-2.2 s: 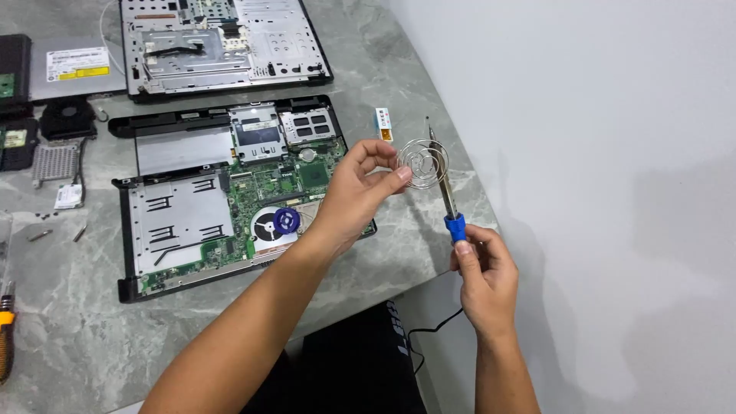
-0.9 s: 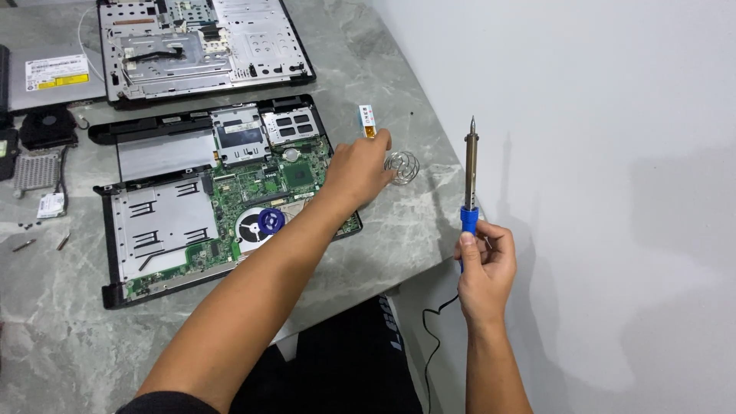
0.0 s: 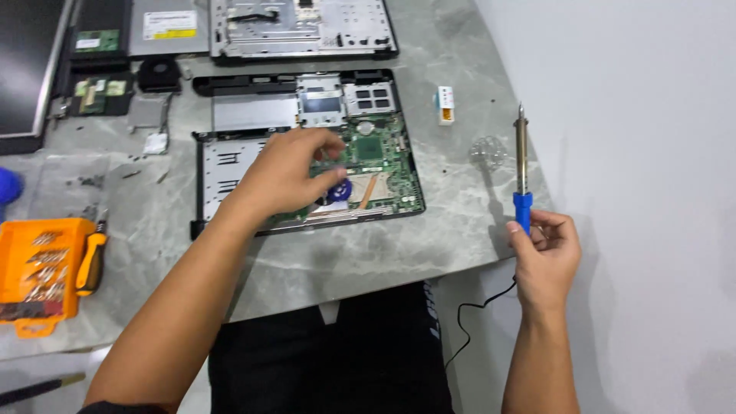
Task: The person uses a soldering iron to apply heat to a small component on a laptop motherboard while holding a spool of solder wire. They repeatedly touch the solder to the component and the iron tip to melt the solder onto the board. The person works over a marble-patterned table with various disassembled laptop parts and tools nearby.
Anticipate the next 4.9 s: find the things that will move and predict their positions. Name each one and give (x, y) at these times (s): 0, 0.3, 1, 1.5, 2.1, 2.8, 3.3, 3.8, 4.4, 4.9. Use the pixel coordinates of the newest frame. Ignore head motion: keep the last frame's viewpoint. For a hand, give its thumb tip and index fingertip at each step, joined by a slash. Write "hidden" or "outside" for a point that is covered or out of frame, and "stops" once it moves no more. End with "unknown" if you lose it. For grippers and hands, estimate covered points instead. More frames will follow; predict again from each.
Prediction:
blue-handled soldering iron: (522, 200) (482, 194) (495, 145) (449, 63) (477, 121) (458, 139) stops
small blue solder spool: (338, 189) (333, 191) (316, 162) (332, 169) (340, 176) (348, 182) stops
left hand: (340, 174)/(341, 151) (327, 204)/(328, 183) (312, 163)/(312, 156) (332, 179)/(324, 166) (328, 178)/(325, 168) (334, 181)/(324, 180) (333, 180)/(326, 181) stops
right hand: (512, 223)/(533, 215) (481, 217)/(488, 206) (506, 194)/(514, 155) (472, 85)/(472, 50) (511, 90)/(503, 101) (486, 102)/(506, 103) stops

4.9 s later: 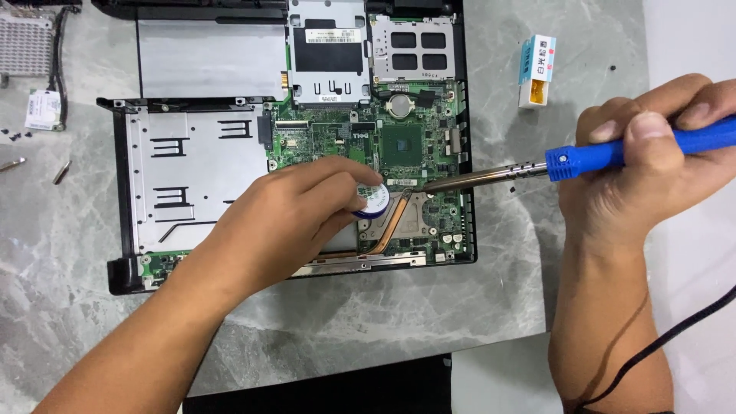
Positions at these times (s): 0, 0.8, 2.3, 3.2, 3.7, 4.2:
blue-handled soldering iron: (562, 163) (604, 176) (542, 264) stops
small blue solder spool: (370, 200) (372, 200) (370, 217) stops
left hand: (351, 208)/(344, 209) (353, 215)/(364, 201) (357, 226)/(352, 223) stops
right hand: (643, 115)/(686, 123) (732, 122)/outside (626, 287)/(646, 304) stops

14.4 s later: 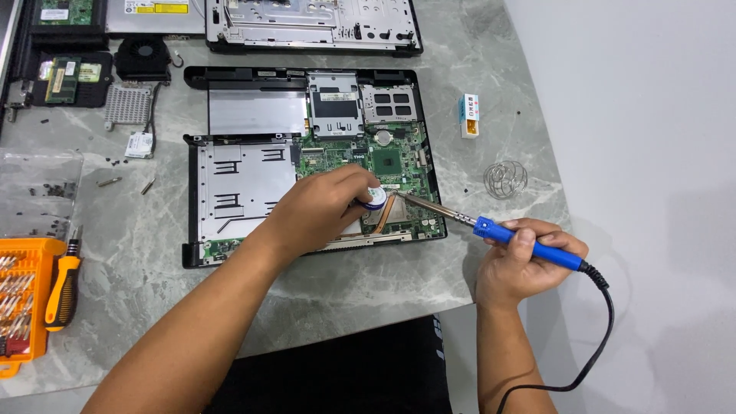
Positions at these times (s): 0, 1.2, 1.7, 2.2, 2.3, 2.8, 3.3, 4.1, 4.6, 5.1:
blue-handled soldering iron: (484, 228) (481, 227) (484, 228) (483, 227) (483, 228) (482, 227) (503, 221) (532, 151) (522, 143) (523, 140)
right hand: (530, 229)/(549, 244) (528, 228)/(546, 243) (531, 228)/(548, 243) (530, 229)/(548, 244) (531, 229)/(548, 244) (528, 227)/(547, 243) (554, 228)/(569, 244) (568, 144)/(585, 160) (554, 133)/(569, 147) (553, 129)/(570, 141)

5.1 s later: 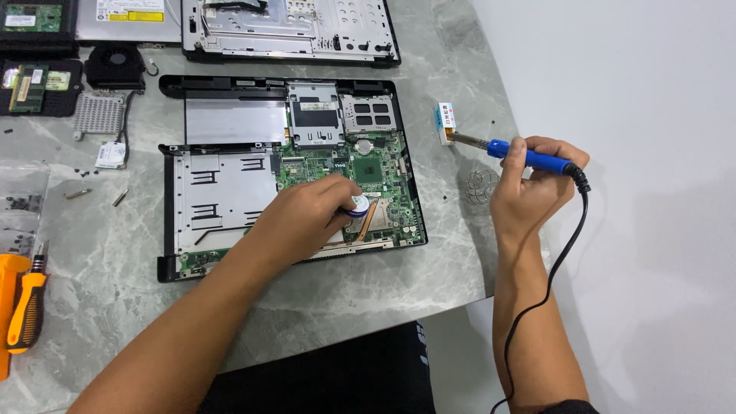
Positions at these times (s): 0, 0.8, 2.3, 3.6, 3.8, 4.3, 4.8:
blue-handled soldering iron: (497, 148) (498, 146) (464, 231) stops
right hand: (524, 138)/(540, 150) (528, 133)/(543, 144) (511, 229)/(527, 241) stops

